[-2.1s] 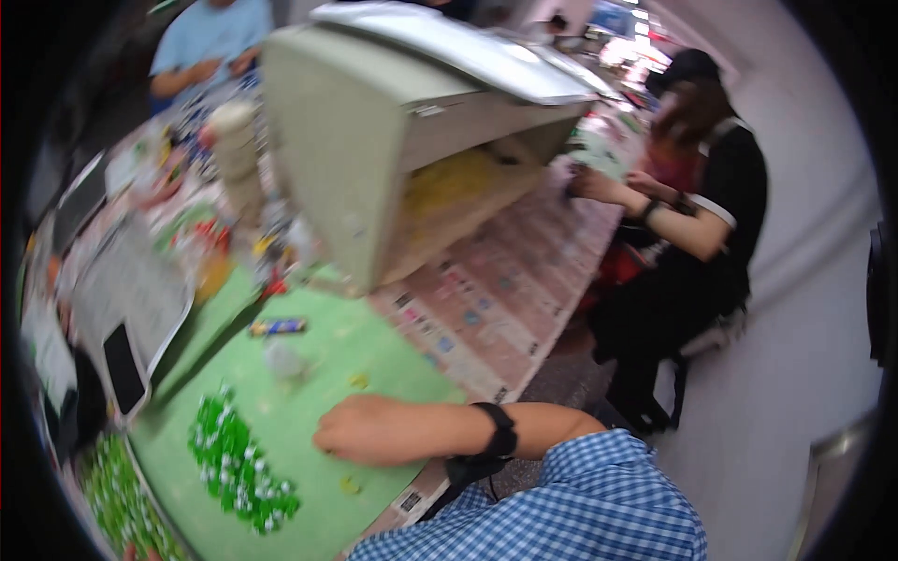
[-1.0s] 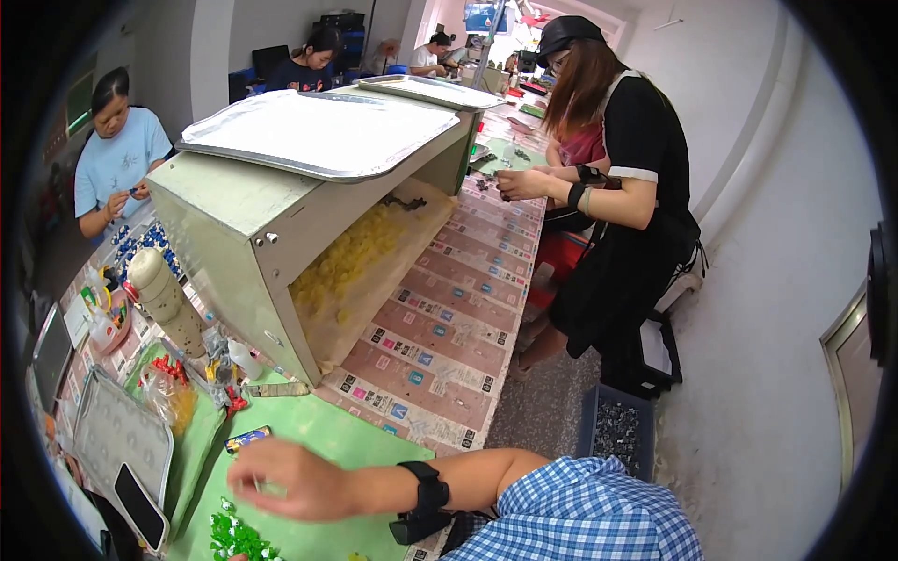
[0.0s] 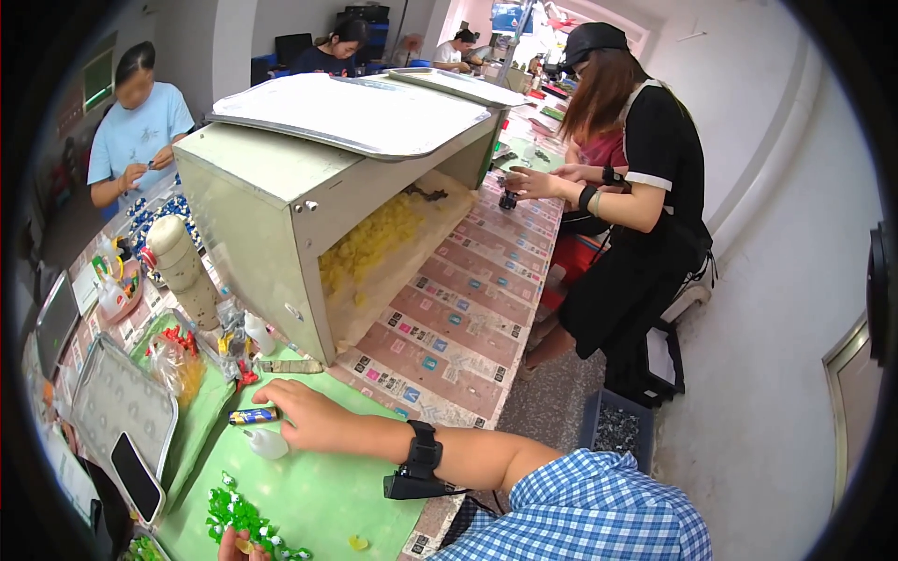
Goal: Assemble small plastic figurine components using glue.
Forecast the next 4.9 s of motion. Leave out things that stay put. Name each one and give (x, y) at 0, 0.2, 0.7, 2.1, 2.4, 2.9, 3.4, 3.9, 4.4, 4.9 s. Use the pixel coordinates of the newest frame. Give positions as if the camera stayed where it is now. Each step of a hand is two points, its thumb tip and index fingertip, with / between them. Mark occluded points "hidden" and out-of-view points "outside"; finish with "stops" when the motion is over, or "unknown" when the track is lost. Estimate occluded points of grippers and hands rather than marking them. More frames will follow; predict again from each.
white translucent glue bottle: (267, 443) (267, 443) (225, 462) (287, 525) (284, 528) (283, 526) (282, 516) (281, 519) (281, 475) (267, 421)
left hand: (251, 558)/(234, 541) (250, 557)/(231, 541) (246, 553)/(220, 535) (265, 546)/(237, 525) (266, 547)/(237, 524) (268, 546)/(240, 525) (269, 547)/(239, 524) (269, 549)/(239, 525) (269, 549)/(242, 527) (258, 553)/(231, 525)
right hand: (281, 428)/(261, 400) (285, 456)/(259, 426) (227, 501)/(210, 466) (290, 550)/(250, 520) (288, 550)/(250, 519) (287, 545)/(248, 514) (287, 536)/(252, 488) (287, 536)/(249, 501) (271, 492)/(263, 425) (266, 436)/(247, 396)

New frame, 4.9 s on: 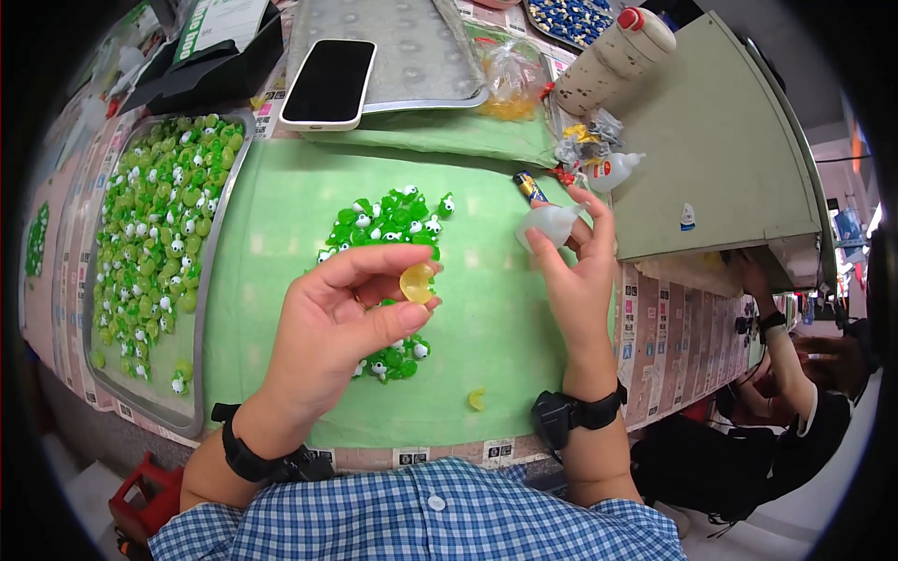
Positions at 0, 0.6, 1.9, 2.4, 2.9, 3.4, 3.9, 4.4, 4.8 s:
yellow plastic shell: (417, 283) (401, 257) (433, 302) (440, 296) (442, 333) hidden hidden hidden hidden
green and white figurine: hidden hidden (442, 303) (445, 303) (447, 343) (450, 369) (462, 372) (452, 392) (454, 375)
left hand: (423, 318)/(423, 251) (408, 289)/(403, 223) (437, 325)/(451, 277) (445, 331)/(453, 275) (440, 333)/(420, 298) (457, 362)/(402, 336) (450, 352)/(472, 359) (441, 365)/(450, 375) (448, 362)/(445, 365)
right hand: (537, 233)/(571, 192) (435, 305)/(438, 290) (463, 315)/(467, 301) (460, 319)/(468, 304) (448, 367)/(460, 309) (441, 394)/(452, 348) (449, 391)/(462, 334) (438, 414)/(447, 359) (441, 393)/(443, 338)

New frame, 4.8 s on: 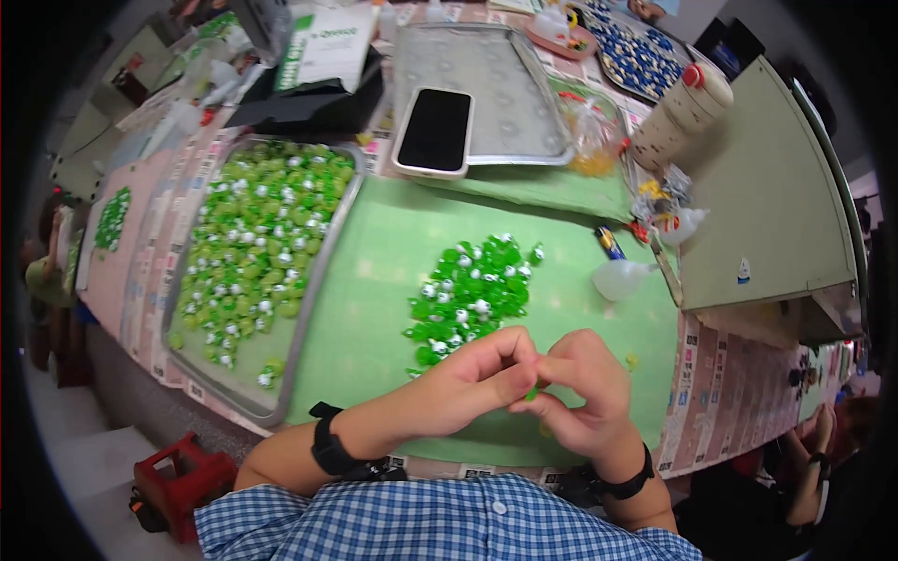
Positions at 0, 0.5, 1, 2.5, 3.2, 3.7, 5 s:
white translucent glue bottle: (619, 279) (619, 279) (619, 279) (604, 396) (603, 395) (612, 395) (648, 379)
yellow plastic shell: (545, 422) (545, 422) hidden (517, 334) (520, 335) (520, 340) (519, 343)
left hand: (529, 380)/(525, 384) (219, 275)/(205, 251) (552, 394)/(552, 360) (527, 360)/(523, 309) (526, 362)/(527, 309) (519, 360)/(535, 316) (522, 363)/(535, 320)
right hand: (517, 409)/(527, 361) (581, 410)/(581, 390) (553, 384)/(560, 373) (563, 404)/(616, 359) (564, 404)/(613, 359) (580, 405)/(623, 358) (638, 395)/(671, 340)

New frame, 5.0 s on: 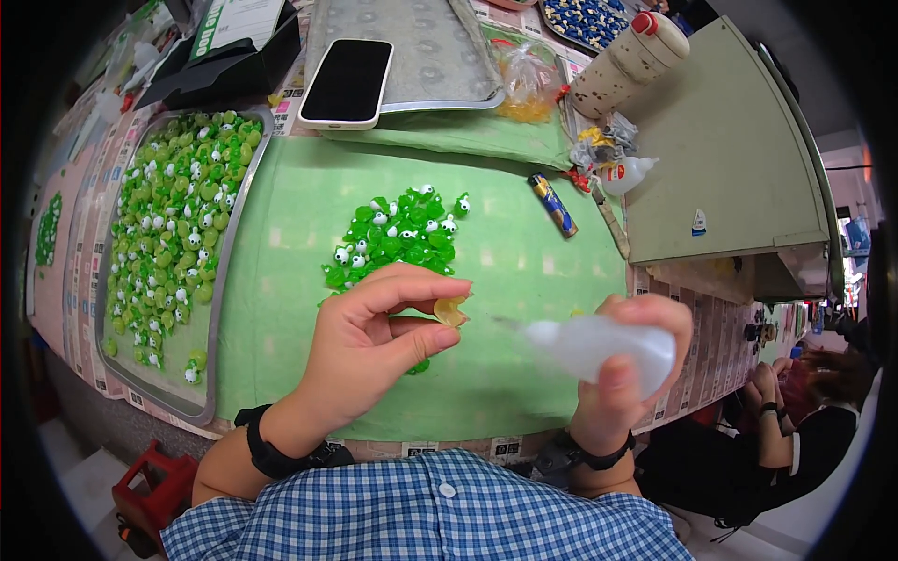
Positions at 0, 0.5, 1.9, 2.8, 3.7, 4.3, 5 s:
white translucent glue bottle: (603, 351) (535, 239) (528, 236) stops
yellow plastic shell: (449, 311) (433, 297) (413, 270) (438, 307) hidden hidden hidden
green and white figurine: hidden hidden (471, 291) (446, 310) (453, 349) (452, 356) (456, 365)
left hand: (452, 336)/(463, 285) (440, 329)/(444, 269) (432, 261)/(431, 216) (444, 332)/(456, 282) (448, 346)/(440, 313) (447, 353)/(415, 326) (454, 360)/(422, 338)
right hand: (592, 370)/(628, 304) (526, 253)/(558, 208) (471, 323)/(480, 296) (464, 323)/(473, 308) (459, 366)/(466, 323) (448, 385)/(462, 335) (448, 392)/(464, 343)

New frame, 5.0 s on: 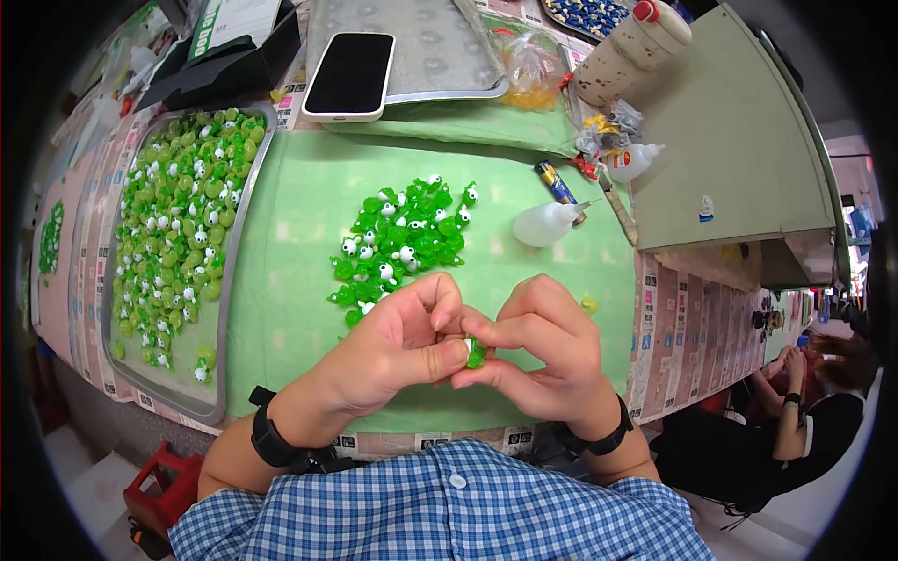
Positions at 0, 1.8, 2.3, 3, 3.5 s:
handful of yellow plastic shells: hidden hidden (589, 337) (516, 278) (516, 278)
yellow plastic shell: hidden hidden hidden (490, 301) (435, 304)
left hand: (472, 347)/(438, 325) (305, 241)/(300, 203) (475, 320)/(479, 295) (477, 301)/(490, 279) (453, 316)/(472, 299)
right hand: (465, 380)/(481, 330) (689, 165)/(717, 147) (586, 346)/(587, 327) (515, 323)/(510, 307) (579, 240)/(614, 190)

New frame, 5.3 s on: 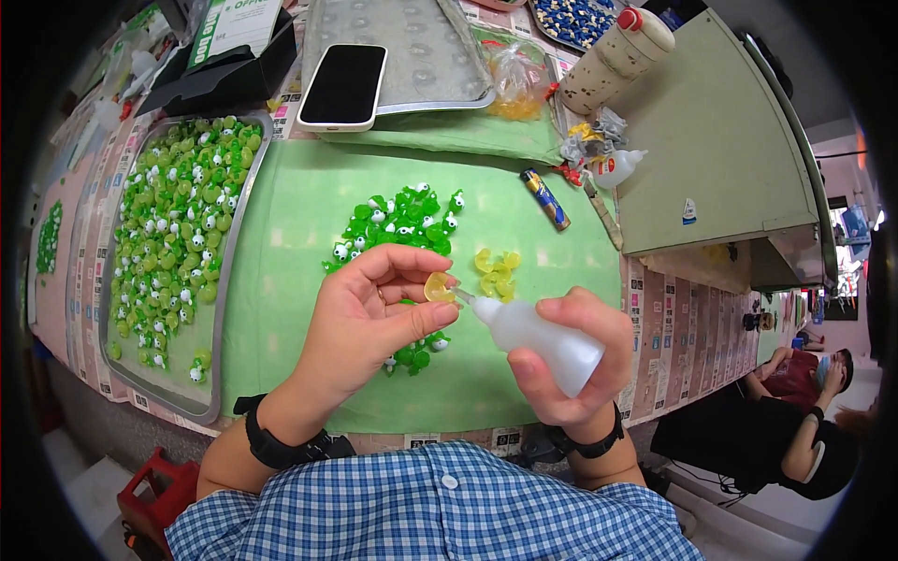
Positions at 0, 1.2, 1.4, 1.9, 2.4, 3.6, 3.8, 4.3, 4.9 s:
white translucent glue bottle: (544, 341) (584, 341) (568, 338) (560, 332) (625, 239) (570, 222) stops
yellow plastic shell: hidden (445, 289) (443, 289) (445, 291) (430, 274) (454, 291) (458, 296) (457, 293) hidden
green and white figurine: hidden hidden hidden hidden hidden (479, 307) (469, 300) (459, 302) (467, 343)
right hand: (503, 350)/(553, 303) (547, 354)/(600, 294) (536, 350)/(584, 293) (531, 342)/(569, 291) (619, 250)/(642, 223) (492, 315)/(498, 299) (486, 314)/(495, 295) (473, 317)/(485, 302) (465, 363)/(475, 317)

